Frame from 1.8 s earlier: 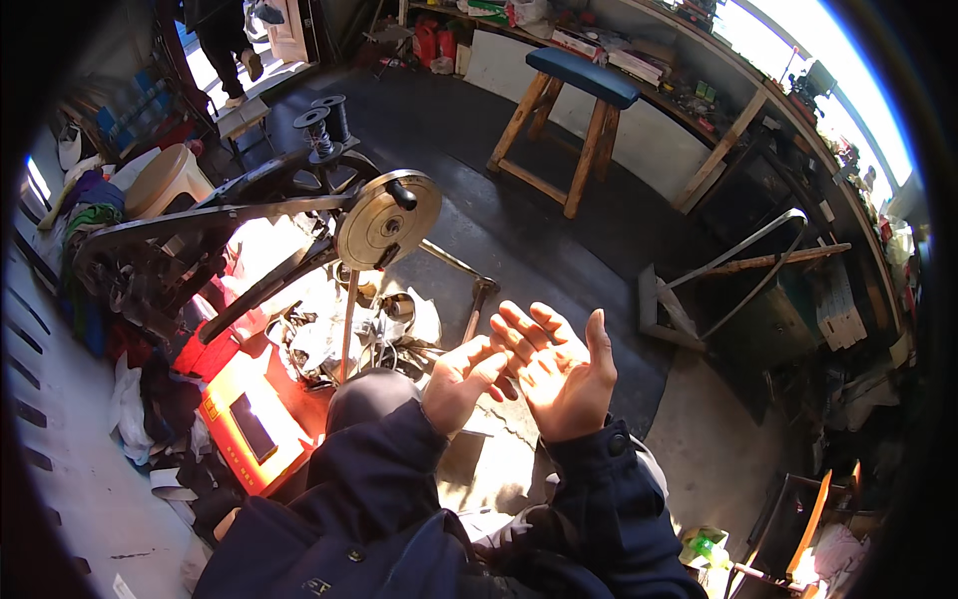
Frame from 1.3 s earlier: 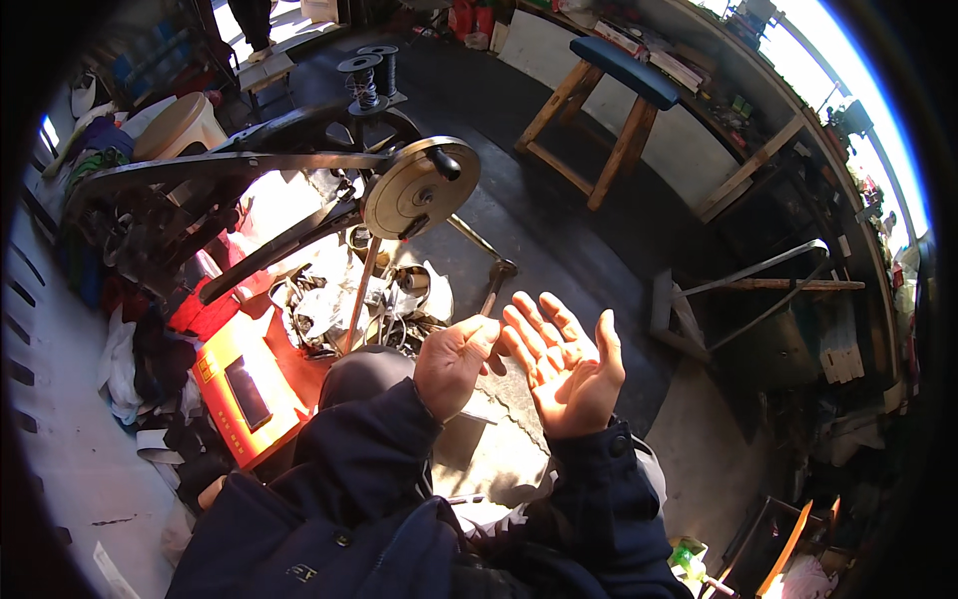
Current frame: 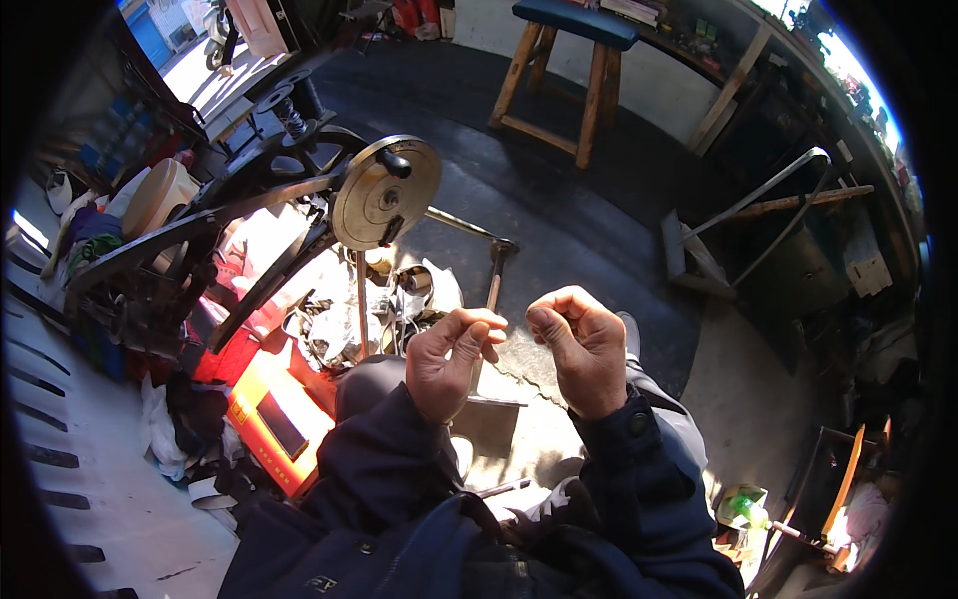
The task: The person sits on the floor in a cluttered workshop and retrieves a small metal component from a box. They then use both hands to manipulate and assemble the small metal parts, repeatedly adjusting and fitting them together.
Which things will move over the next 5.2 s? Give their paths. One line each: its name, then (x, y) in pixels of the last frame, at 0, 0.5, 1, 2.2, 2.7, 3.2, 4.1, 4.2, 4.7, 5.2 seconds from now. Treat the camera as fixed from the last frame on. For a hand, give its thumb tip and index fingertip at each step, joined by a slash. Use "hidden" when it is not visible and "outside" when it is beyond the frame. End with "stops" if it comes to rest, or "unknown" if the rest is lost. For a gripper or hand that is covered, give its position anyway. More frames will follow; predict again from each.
left hand: (483, 328)/(499, 328) (476, 320)/(493, 324) (474, 319)/(492, 325) (462, 315)/(481, 344) (461, 314)/(478, 339) (437, 303)/(450, 316) (466, 306)/(476, 299) (467, 306)/(476, 300) (474, 318)/(476, 327) (493, 340)/(491, 356)
right hand: (532, 314)/(532, 316) (545, 297)/(530, 305) (536, 309)/(524, 291) (594, 277)/(553, 307) (587, 284)/(535, 277) (550, 259)/(519, 261) (566, 522)/(561, 525) (554, 527)/(551, 529) (551, 523)/(547, 523) (564, 524)/(561, 521)

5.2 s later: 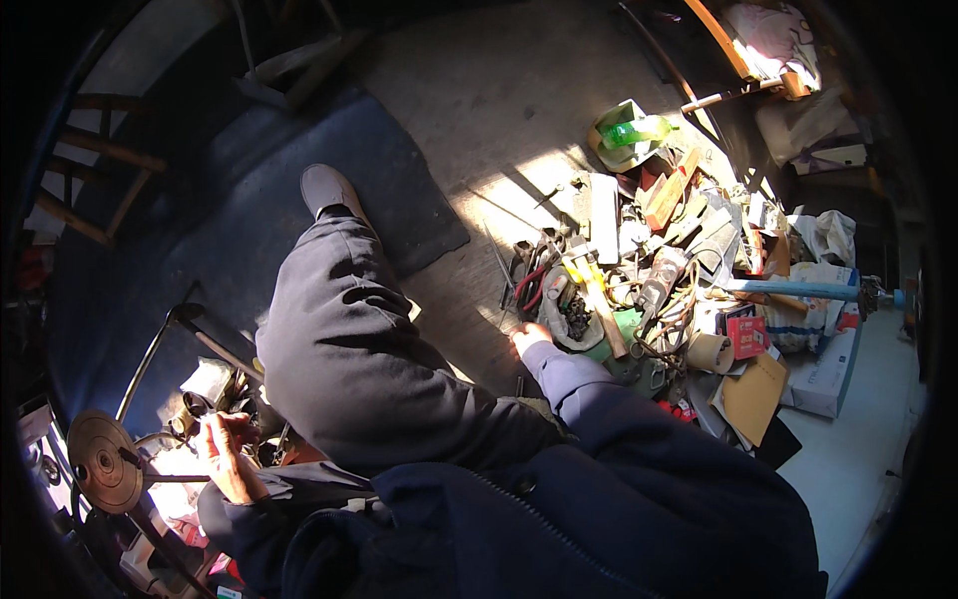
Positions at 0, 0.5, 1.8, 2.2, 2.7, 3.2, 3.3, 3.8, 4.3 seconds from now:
left hand: (206, 418)/(224, 418) (226, 414)/(245, 417) (265, 404)/(283, 415) (255, 414)/(274, 421) (216, 472)/(229, 466) (255, 505)/(252, 500) (285, 493)/(285, 488) (331, 469)/(330, 468) (317, 481)/(313, 485)
right hand: (512, 332)/(508, 332) (506, 312)/(503, 320) (541, 234)/(538, 241) (501, 291)/(515, 305) (532, 164)/(540, 206) (267, 351)/(200, 349) (297, 369)/(252, 372) (303, 373)/(273, 371) (296, 391)/(271, 382)

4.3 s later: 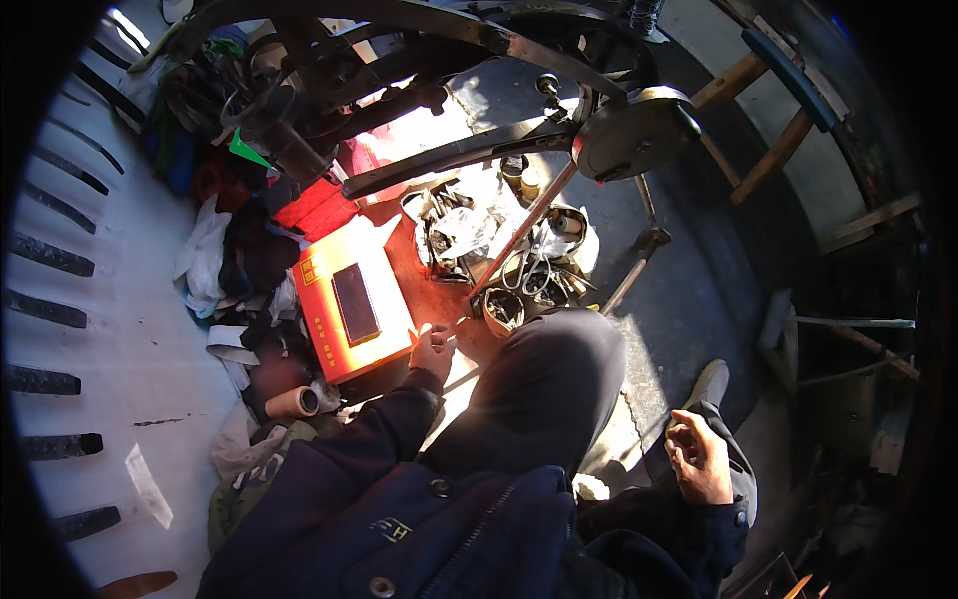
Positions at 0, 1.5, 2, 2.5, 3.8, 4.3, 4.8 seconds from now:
black smartphone: (356, 302) (435, 228) (455, 225) (458, 233) stops
left hand: (454, 342)/(443, 331) (449, 260)/(413, 229) (475, 263)/(447, 231) (437, 359)/(435, 354) (395, 335)/(393, 322) (394, 336)/(387, 326) (386, 319)/(383, 304)

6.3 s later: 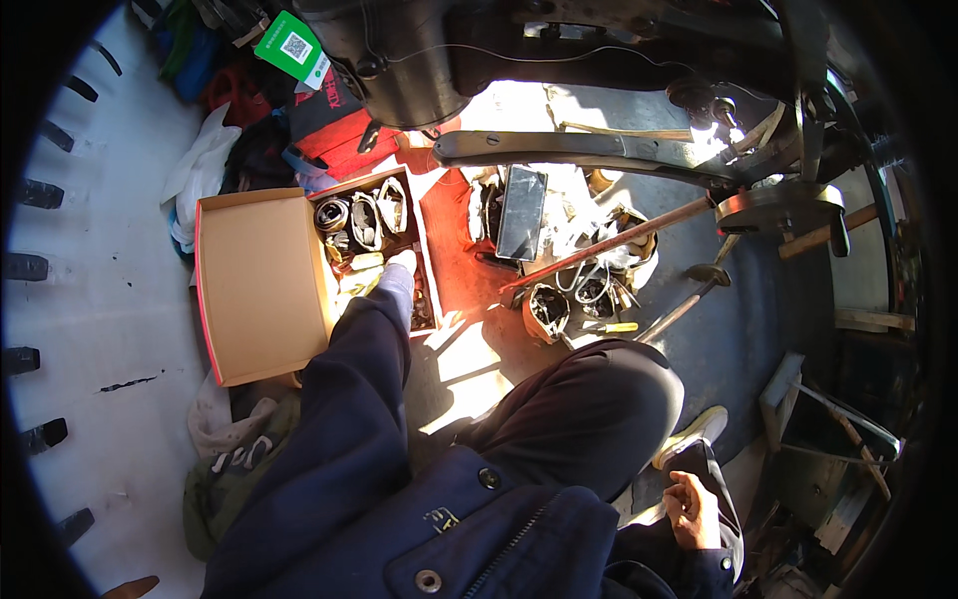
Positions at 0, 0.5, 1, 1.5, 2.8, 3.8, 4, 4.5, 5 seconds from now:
orange cardboard box with hinged lid: (316, 274) (316, 274) (316, 274) (310, 267) (388, 264) stops
small folding metal nail clipper tool: hidden (393, 257) (293, 387) (265, 350) (452, 280) (825, 481) (803, 475) (791, 489) (783, 484)
left hand: (411, 261)/(405, 258) (397, 267)/(394, 261) (307, 381)/(306, 373) (276, 346)/(277, 340) (456, 288)/(461, 290) (812, 482)/(812, 475) (790, 473)/(791, 467) (774, 490)/(776, 480) (757, 491)/(761, 479)
right hand: (669, 501)/(674, 479) (673, 495)/(678, 472) (673, 501)/(681, 476) (673, 509)/(685, 485) (673, 507)/(685, 487) (828, 485)/(827, 472) (813, 475)/(811, 467) (795, 489)/(797, 482) (785, 487)/(788, 480)

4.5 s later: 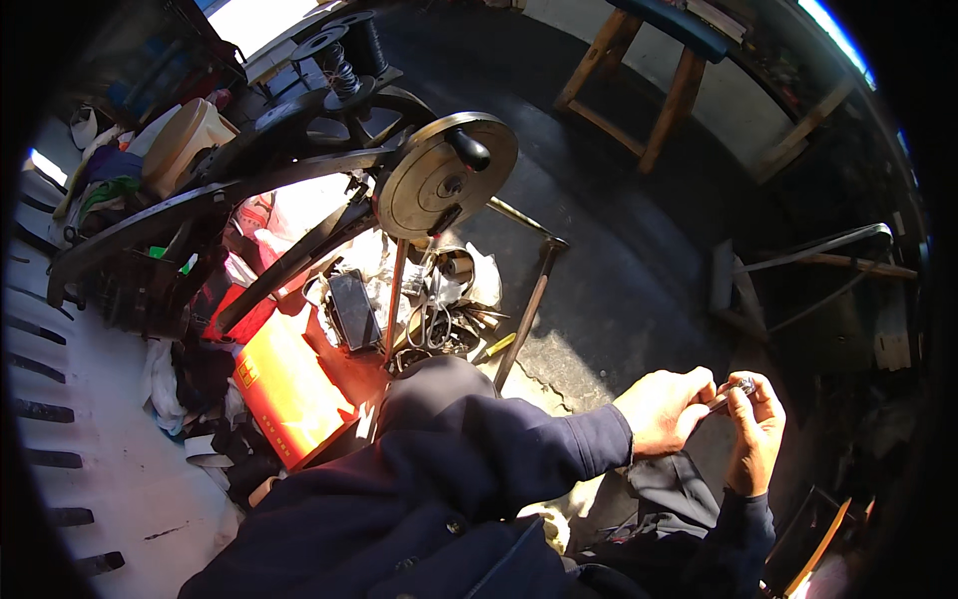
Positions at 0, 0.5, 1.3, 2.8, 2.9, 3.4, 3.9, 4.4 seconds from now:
small folding metal nail clipper tool: (730, 394) (712, 396) (687, 405) (691, 403) (696, 404) (686, 403) (694, 393) (670, 382)
left hand: (704, 408)/(704, 395) (680, 422)/(680, 406) (666, 365)/(665, 363) (665, 418)/(677, 391) (658, 420)/(671, 395) (657, 411)/(665, 389) (668, 385)/(673, 371) (651, 339)/(663, 351)
right hand: (733, 391)/(733, 382) (711, 399)/(712, 389) (675, 420)/(671, 408) (710, 392)/(697, 377) (709, 392)/(692, 385) (705, 393)/(692, 397) (725, 392)/(716, 395) (705, 404)/(691, 398)

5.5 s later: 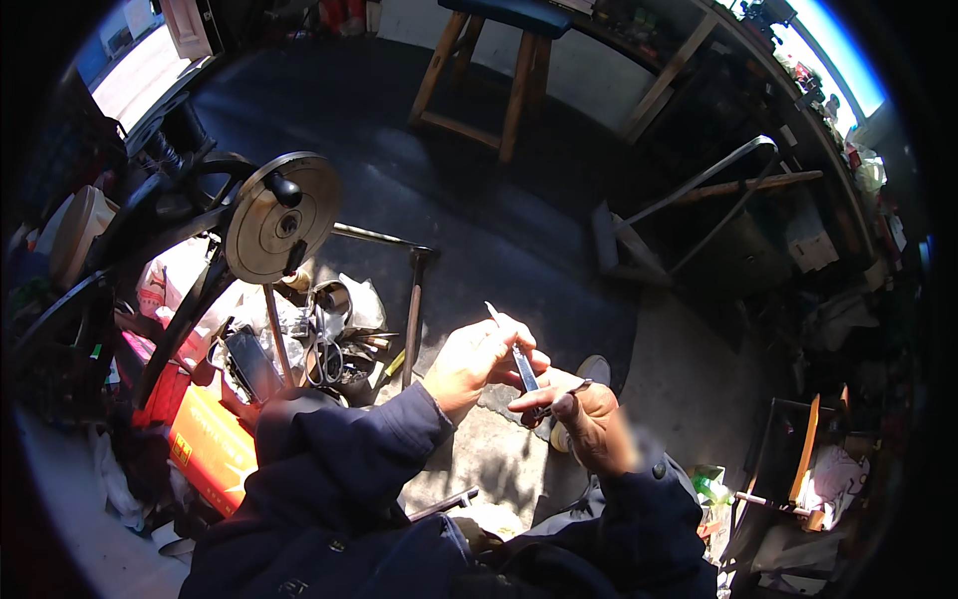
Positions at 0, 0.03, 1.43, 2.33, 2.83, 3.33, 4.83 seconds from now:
small folding metal nail clipper tool: (524, 368) (523, 367) (525, 358) (526, 360) (531, 364) (545, 364) (539, 388)
left hand: (514, 327)/(527, 343) (515, 328)/(528, 343) (521, 334)/(530, 345) (516, 330)/(526, 344) (529, 342)/(538, 354) (533, 354)/(547, 353) (531, 378)/(531, 396)
right hand: (568, 398)/(521, 404) (567, 397)/(522, 403) (532, 386)/(538, 348) (534, 382)/(536, 352) (542, 378)/(534, 370) (550, 376)/(546, 376) (545, 399)/(539, 399)

